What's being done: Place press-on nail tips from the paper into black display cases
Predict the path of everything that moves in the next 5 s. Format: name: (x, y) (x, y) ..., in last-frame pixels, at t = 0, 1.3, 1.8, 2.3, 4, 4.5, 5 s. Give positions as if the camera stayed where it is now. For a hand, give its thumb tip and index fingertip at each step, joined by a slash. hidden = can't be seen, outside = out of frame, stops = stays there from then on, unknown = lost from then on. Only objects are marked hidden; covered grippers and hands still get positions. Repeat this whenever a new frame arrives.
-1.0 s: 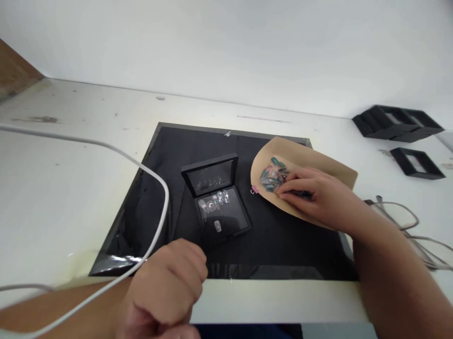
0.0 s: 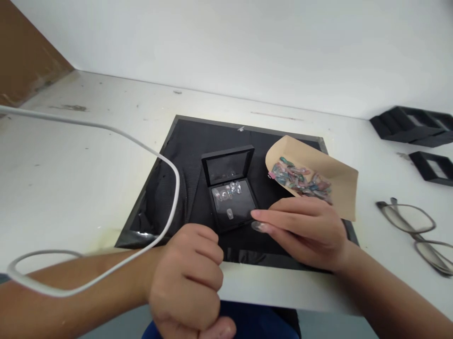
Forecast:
silver jeweled nail tip: (258, 226) (237, 207) (231, 209) (230, 205) (235, 205) stops
left hand: (237, 311)/(188, 312) (233, 322)/(188, 316) outside/(191, 334) (240, 254)/(228, 267) (242, 304)/(252, 305) (247, 307)/(249, 312) unknown
right hand: (265, 222)/(253, 216) (247, 213)/(238, 214) (242, 220)/(233, 217) (247, 216)/(235, 207) (306, 176)/(304, 176) (333, 161)/(330, 157) (361, 163)/(355, 146)

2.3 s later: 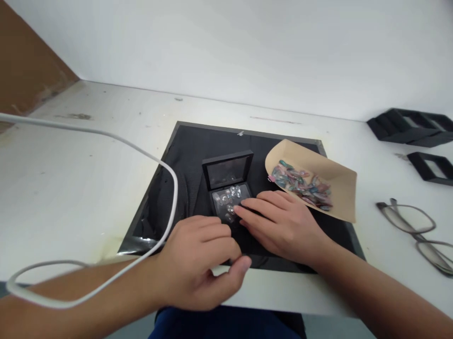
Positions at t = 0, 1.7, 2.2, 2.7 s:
left hand: (241, 258)/(230, 270) (244, 308)/(254, 309) (249, 311)/(251, 316) unknown
right hand: (248, 220)/(236, 211) (305, 178)/(302, 179) (330, 164)/(327, 160) (355, 166)/(349, 150)

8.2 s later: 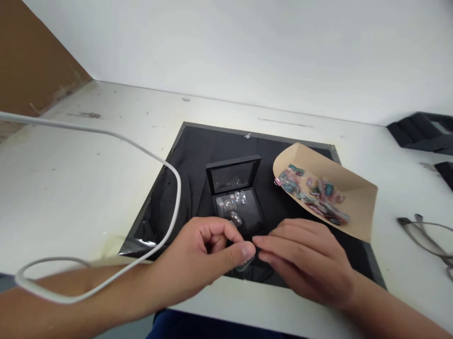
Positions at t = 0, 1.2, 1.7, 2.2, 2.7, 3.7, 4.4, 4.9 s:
translucent pale pink nail tip: hidden (227, 282) hidden hidden hidden (271, 267) (249, 218) (244, 219)
left hand: (256, 249)/(241, 261) (197, 262)/(179, 283) (207, 257)/(187, 279) (204, 249)/(187, 275) (207, 249)/(189, 277) (245, 266)/(207, 282) (250, 282)/(209, 288) (250, 268)/(231, 278)
right hand: (259, 254)/(251, 240) (235, 282)/(235, 282) (224, 323)/(231, 299) (240, 322)/(241, 332) unknown

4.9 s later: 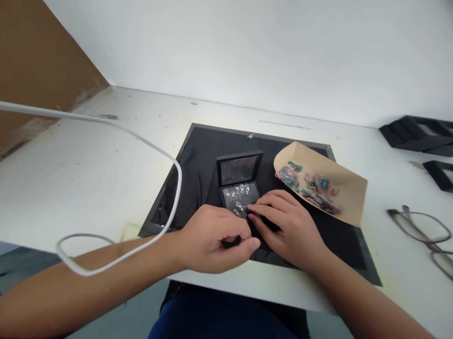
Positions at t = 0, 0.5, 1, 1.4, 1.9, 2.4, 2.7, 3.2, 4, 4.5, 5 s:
blue and gold nail tip: hidden hidden hidden hidden hidden hidden hidden hidden (427, 231) (304, 236) hidden
left hand: (255, 241)/(238, 250) (250, 269)/(233, 276) (251, 237)/(245, 237) (241, 226)/(251, 229) (236, 226)/(251, 237) (237, 228)/(254, 241) (237, 238)/(257, 254) (234, 240)/(258, 257) (239, 235)/(259, 249) (246, 242)/(266, 232) (258, 258)/(274, 256)
right hand: (255, 214)/(248, 209) (252, 207)/(256, 213) (252, 207)/(255, 217) (336, 181)/(333, 183) (308, 191)/(295, 186) (315, 177)/(306, 177) (331, 174)/(325, 171) (393, 180)/(383, 192) (400, 229)/(421, 218) (299, 233)/(296, 234) (272, 253)/(269, 264)

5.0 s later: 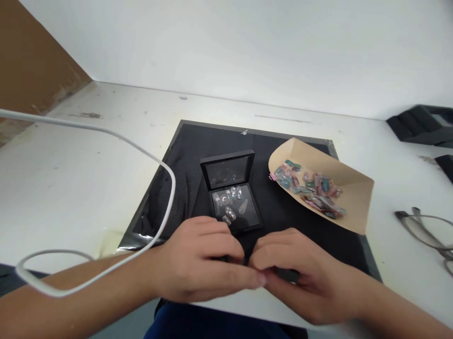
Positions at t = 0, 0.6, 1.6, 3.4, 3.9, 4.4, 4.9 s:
translucent pale pink nail tip: (243, 207) (243, 207) (241, 209) (236, 215) stops
blue and gold nail tip: hidden hidden (237, 283) hidden (259, 208) (249, 212) (244, 213)
left hand: (246, 277)/(264, 278) (239, 255)/(255, 251) (229, 288)/(242, 296) unknown
right hand: (262, 273)/(258, 287) (251, 273)/(249, 265) (246, 221)/(242, 202) (240, 282)/(235, 253) (257, 218)/(252, 205) (251, 220)/(249, 206) (251, 218)/(251, 218)

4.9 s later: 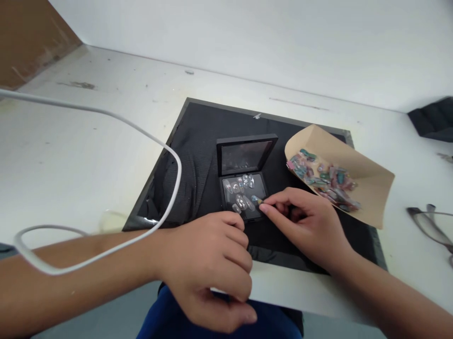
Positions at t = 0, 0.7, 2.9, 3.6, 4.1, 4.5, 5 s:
blue-gray nail tip: hidden hidden (420, 175) (293, 210) (262, 197) (259, 196) (263, 196)
left hand: (256, 313)/(233, 299) outside/(235, 310) outside/(246, 292) (262, 273)/(274, 264) (260, 286)/(272, 285) (261, 293)/(271, 292) (259, 296)/(272, 292)
right hand: (263, 206)/(263, 206) (262, 213)/(256, 207) (433, 168)/(412, 180) (294, 204)/(294, 212) (265, 200)/(261, 197) (266, 197)/(258, 195) (270, 198)/(260, 193)

